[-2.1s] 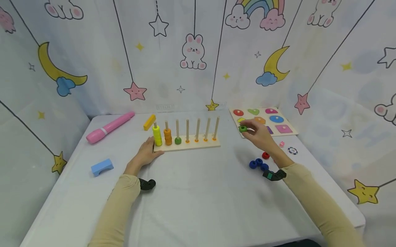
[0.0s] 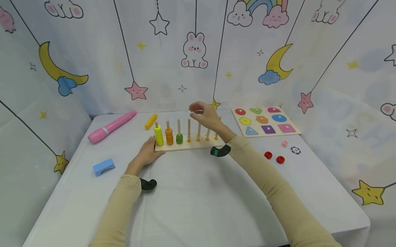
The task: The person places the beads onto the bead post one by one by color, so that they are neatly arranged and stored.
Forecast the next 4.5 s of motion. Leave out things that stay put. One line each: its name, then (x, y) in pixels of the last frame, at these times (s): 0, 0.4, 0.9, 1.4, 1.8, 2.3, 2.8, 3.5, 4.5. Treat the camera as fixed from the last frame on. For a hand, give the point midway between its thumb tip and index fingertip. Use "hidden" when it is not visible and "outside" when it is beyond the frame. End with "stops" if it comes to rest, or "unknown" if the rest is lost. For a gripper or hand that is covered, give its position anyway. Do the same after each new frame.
red bead: (268, 155) (268, 155) (268, 155) (268, 155) (267, 156) (267, 156) (255, 142) (219, 113) (189, 118)
right hand: (192, 111) (224, 105) (253, 122) (262, 142) (266, 152) (267, 154) (255, 140) (220, 111) (188, 116)

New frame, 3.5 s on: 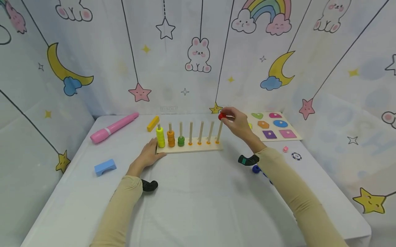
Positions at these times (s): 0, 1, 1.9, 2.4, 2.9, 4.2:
red bead: (222, 116) (192, 120) (190, 142) stops
red bead: (281, 165) (281, 165) (281, 165) (281, 165) (281, 165) (263, 146)
right hand: (223, 115) (191, 119) (226, 114) (262, 129) (275, 151) (261, 144)

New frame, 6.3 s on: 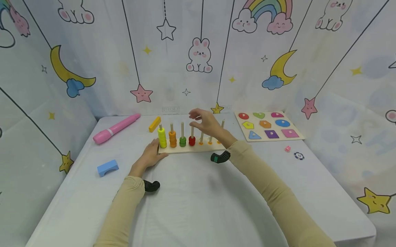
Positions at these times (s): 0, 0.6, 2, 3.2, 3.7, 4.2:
blue bead: (264, 166) (264, 166) (264, 166) (261, 163) (257, 160) (256, 159)
right hand: (190, 119) (217, 112) (260, 156) (262, 161) (257, 157) (255, 157)

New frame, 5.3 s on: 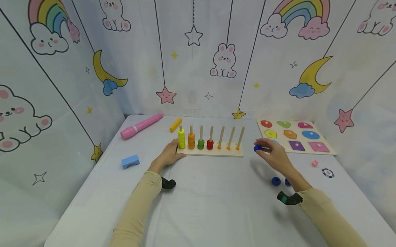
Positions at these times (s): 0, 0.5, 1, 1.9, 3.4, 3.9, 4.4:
blue bead: (257, 148) (252, 141) (250, 141) (229, 126) (221, 138) (219, 146) (219, 146)
right hand: (258, 146) (253, 139) (251, 139) (229, 123) (224, 127) (246, 118) (265, 130)

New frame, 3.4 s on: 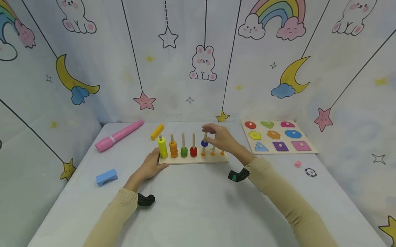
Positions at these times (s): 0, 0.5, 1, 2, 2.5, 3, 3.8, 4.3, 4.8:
blue bead: (204, 143) (203, 152) stops
blue bead: (271, 186) (271, 186) (271, 186) (271, 186) (273, 188) (273, 187) (262, 170) (255, 170) (255, 171)
right hand: (206, 133) (227, 123) (247, 133) (274, 177) (275, 182) (275, 183) (264, 168) (258, 168) (257, 170)

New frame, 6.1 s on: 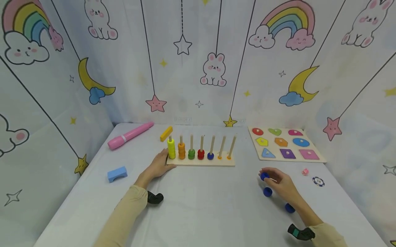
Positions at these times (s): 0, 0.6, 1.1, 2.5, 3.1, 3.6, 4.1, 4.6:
blue bead: (264, 176) (256, 160) (233, 134) (211, 152) stops
right hand: (265, 175) (256, 159) (233, 134) (219, 130) (253, 136) (267, 157) (271, 177) (268, 190)

